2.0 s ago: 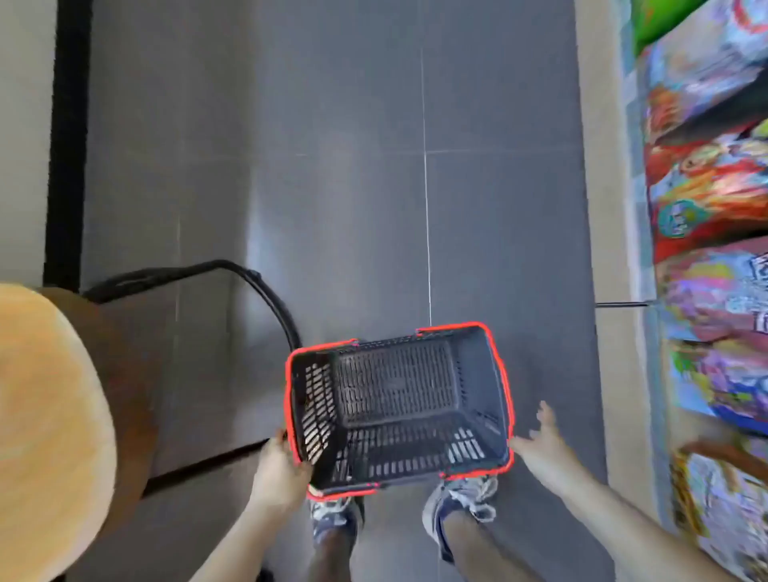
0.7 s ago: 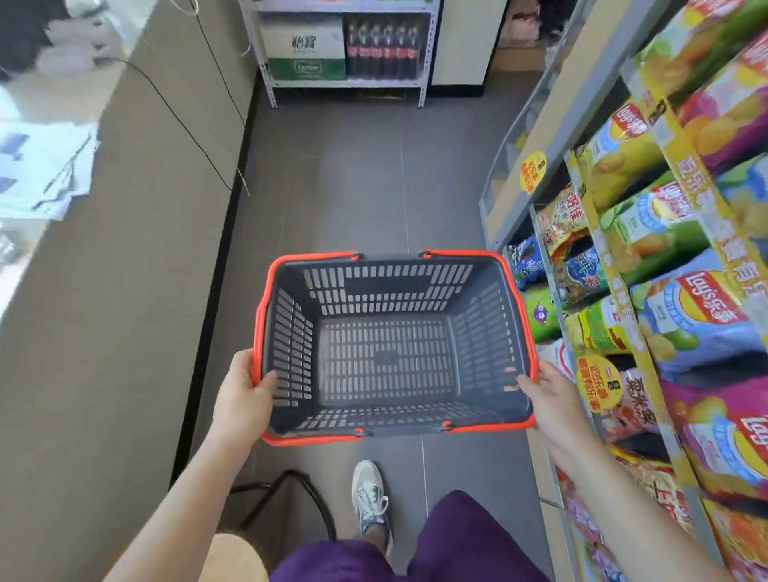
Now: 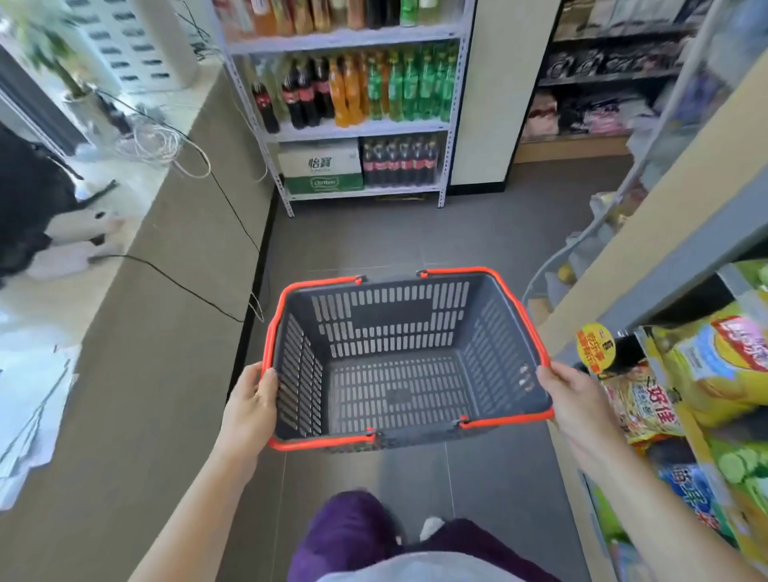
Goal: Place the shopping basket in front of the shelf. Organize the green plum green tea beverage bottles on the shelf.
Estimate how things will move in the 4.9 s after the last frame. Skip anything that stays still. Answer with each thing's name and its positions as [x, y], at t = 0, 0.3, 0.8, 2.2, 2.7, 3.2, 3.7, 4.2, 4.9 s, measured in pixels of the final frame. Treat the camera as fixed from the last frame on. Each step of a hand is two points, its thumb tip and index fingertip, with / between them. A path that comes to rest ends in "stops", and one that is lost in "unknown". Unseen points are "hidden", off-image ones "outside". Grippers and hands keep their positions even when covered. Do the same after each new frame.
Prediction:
black shopping basket with red handles: [406, 360] [363, 232] [335, 116] [325, 178] [355, 151] stops
left hand: [270, 369]/[284, 371] [266, 255]/[274, 253] [266, 144]/[271, 143] [301, 210]/[297, 210] [298, 200]/[298, 198] [270, 66]/[278, 51] outside outside outside
right hand: [538, 364]/[527, 358] [472, 265]/[464, 263] [419, 153]/[413, 153] [364, 201]/[361, 198] [356, 189]/[363, 190] [341, 50]/[332, 40] outside outside outside

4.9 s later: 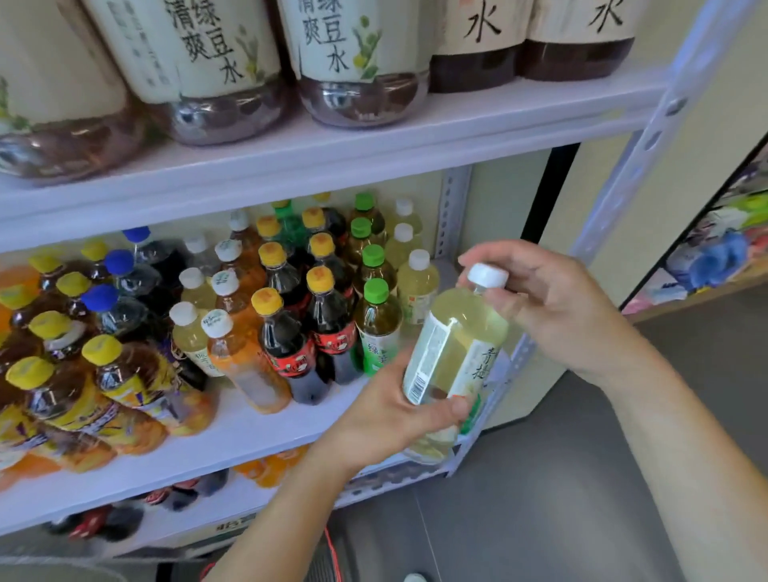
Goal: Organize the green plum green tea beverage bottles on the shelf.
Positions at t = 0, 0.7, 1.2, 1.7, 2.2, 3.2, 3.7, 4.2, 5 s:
pale green tea bottle with white cap: [454, 360] [451, 350] [415, 355] [408, 402] [319, 478] [494, 351] [466, 331] [473, 336] [473, 243]
left hand: [472, 405]/[464, 352] [422, 353]/[425, 315] [409, 272]/[405, 263] [354, 331]/[388, 289] [242, 368]/[280, 310] [422, 262]/[431, 259] [439, 276]/[433, 260] [494, 283]/[450, 269] [474, 212]/[460, 203]
right hand: [477, 292]/[458, 263] [442, 362]/[435, 322] [424, 378]/[402, 369] [459, 441]/[379, 452] [357, 563]/[334, 486] [555, 346]/[484, 381] [507, 387]/[491, 355] [493, 353]/[488, 332] [466, 349]/[463, 329]

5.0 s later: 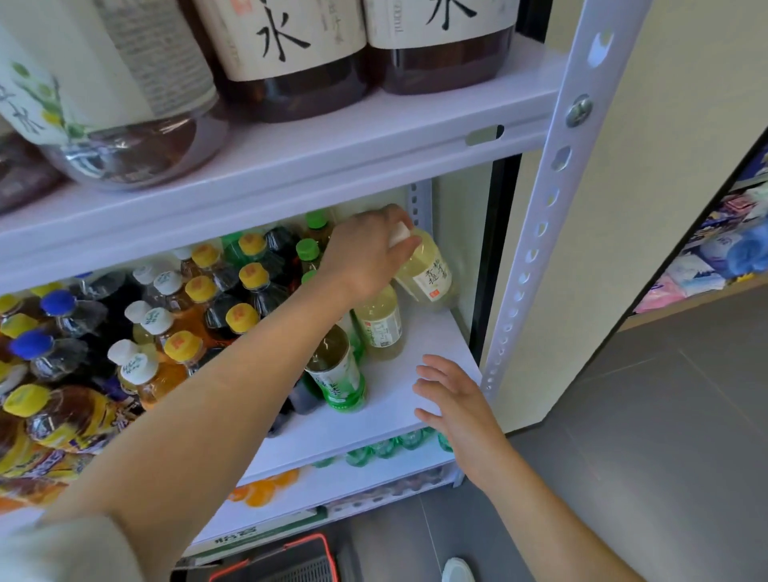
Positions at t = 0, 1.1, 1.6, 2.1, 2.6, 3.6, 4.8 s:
pale green tea bottle with white cap: [420, 264] [418, 247] [412, 242] stops
pale green tea bottle with white cap: [379, 318] [378, 308] [395, 328] [352, 394] [343, 407] [349, 385] [333, 390]
left hand: [417, 230]/[406, 220] [400, 232]/[415, 202] [393, 310]/[400, 291] [250, 308]/[279, 316] [254, 338]/[278, 308] [349, 330]/[313, 284] [281, 332]/[266, 305]
right hand: [418, 383]/[417, 359] [374, 327]/[385, 279] [380, 351]/[400, 310] [396, 454]/[409, 377] [396, 468]/[414, 369] [359, 479]/[398, 378] [361, 481]/[400, 373]

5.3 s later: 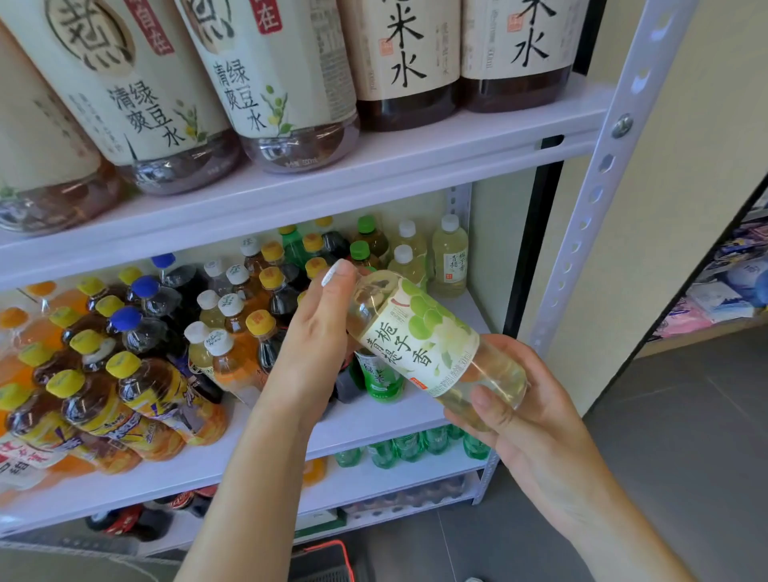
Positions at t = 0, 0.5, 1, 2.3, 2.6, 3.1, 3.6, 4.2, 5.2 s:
pale green tea bottle with white cap: [428, 343] [445, 342] [442, 331] [460, 279] [455, 279] [455, 271] stops
pale green tea bottle with white cap: [407, 266] [407, 266] [407, 266] [407, 266] [407, 266] [431, 289] [430, 315] [420, 345] [420, 327]
left hand: [346, 264]/[373, 269] [380, 279]/[385, 292] [411, 272]/[408, 279] [467, 250]/[458, 246] [460, 248]/[441, 238] [427, 274]/[419, 270] [394, 237]/[397, 272] [382, 260]/[400, 279] [365, 255]/[395, 269]
right hand: [471, 400]/[467, 346] [473, 402]/[496, 322] [486, 377]/[472, 367] [442, 372]/[435, 341] [449, 356]/[453, 320] [433, 303]/[438, 279] [414, 374]/[431, 311] [421, 345]/[405, 343] [434, 372]/[435, 316]

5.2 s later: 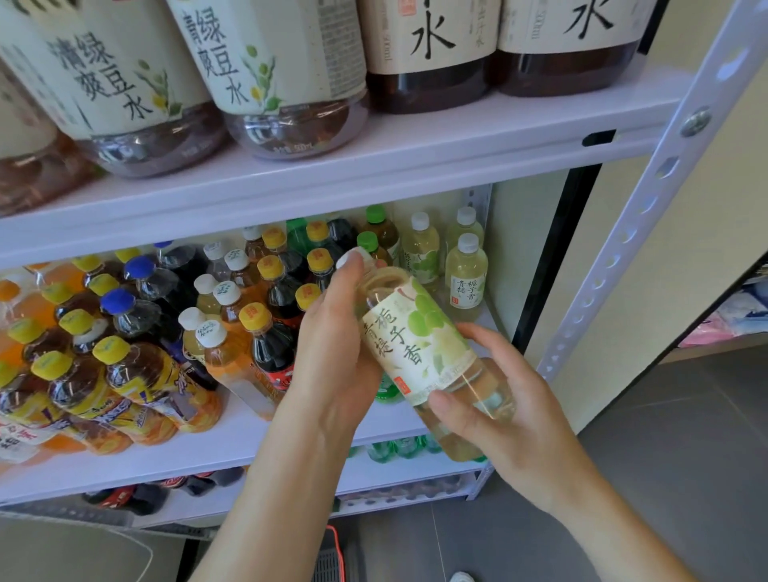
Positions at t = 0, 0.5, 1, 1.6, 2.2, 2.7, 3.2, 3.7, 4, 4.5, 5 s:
pale green tea bottle with white cap: [426, 358] [452, 373] [442, 371] [461, 361] [478, 352] [486, 361] [512, 392] [477, 322] [482, 314] [479, 304] [483, 304]
left hand: [370, 255]/[403, 272] [417, 272]/[434, 276] [387, 275]/[423, 294] [424, 311]/[423, 297] [432, 292]/[442, 283] [477, 294]/[446, 270] [523, 322]/[513, 315] [493, 290]/[466, 274] [505, 286]/[478, 277] [483, 244]/[470, 240] [480, 255]/[468, 241]
right hand: [439, 398]/[444, 331] [494, 373]/[430, 375] [448, 436]/[464, 342] [474, 432]/[512, 346] [478, 422]/[531, 358] [471, 436]/[524, 357] [482, 445]/[500, 380] [451, 374]/[485, 335] [453, 332]/[489, 317] [480, 292]/[498, 296] [479, 302]/[505, 296]

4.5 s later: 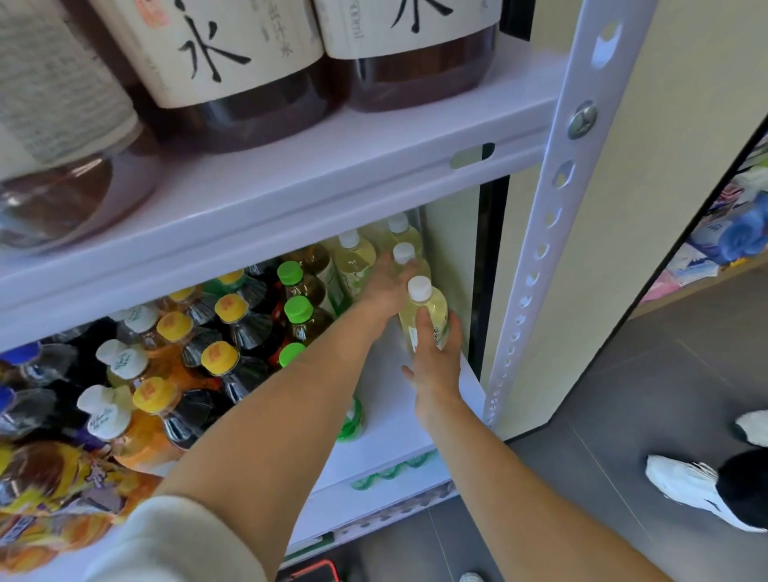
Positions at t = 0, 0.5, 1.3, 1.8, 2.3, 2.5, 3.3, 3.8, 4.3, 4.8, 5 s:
pale green tea bottle with white cap: [355, 264] [355, 264] [379, 310] [359, 442] [334, 445] [307, 485] [283, 482] [282, 472] [282, 490] [296, 485] [290, 470]
left hand: [418, 254]/[405, 250] [417, 266]/[404, 250] [387, 276]/[370, 264] [267, 307]/[287, 326] [301, 405]/[337, 370] [354, 454]/[350, 403] [255, 457]/[279, 375] [271, 443]/[276, 370] [275, 462]/[300, 390] [332, 509]/[303, 408] [295, 517]/[261, 382]
right hand: [422, 307]/[444, 305] [422, 318]/[449, 306] [421, 322]/[444, 335] [405, 426]/[356, 459] [381, 459]/[373, 417] [326, 577]/[365, 450] [368, 461]/[307, 504] [314, 567]/[352, 478] outside/[358, 491] [325, 572]/[356, 479] [377, 496]/[366, 431]

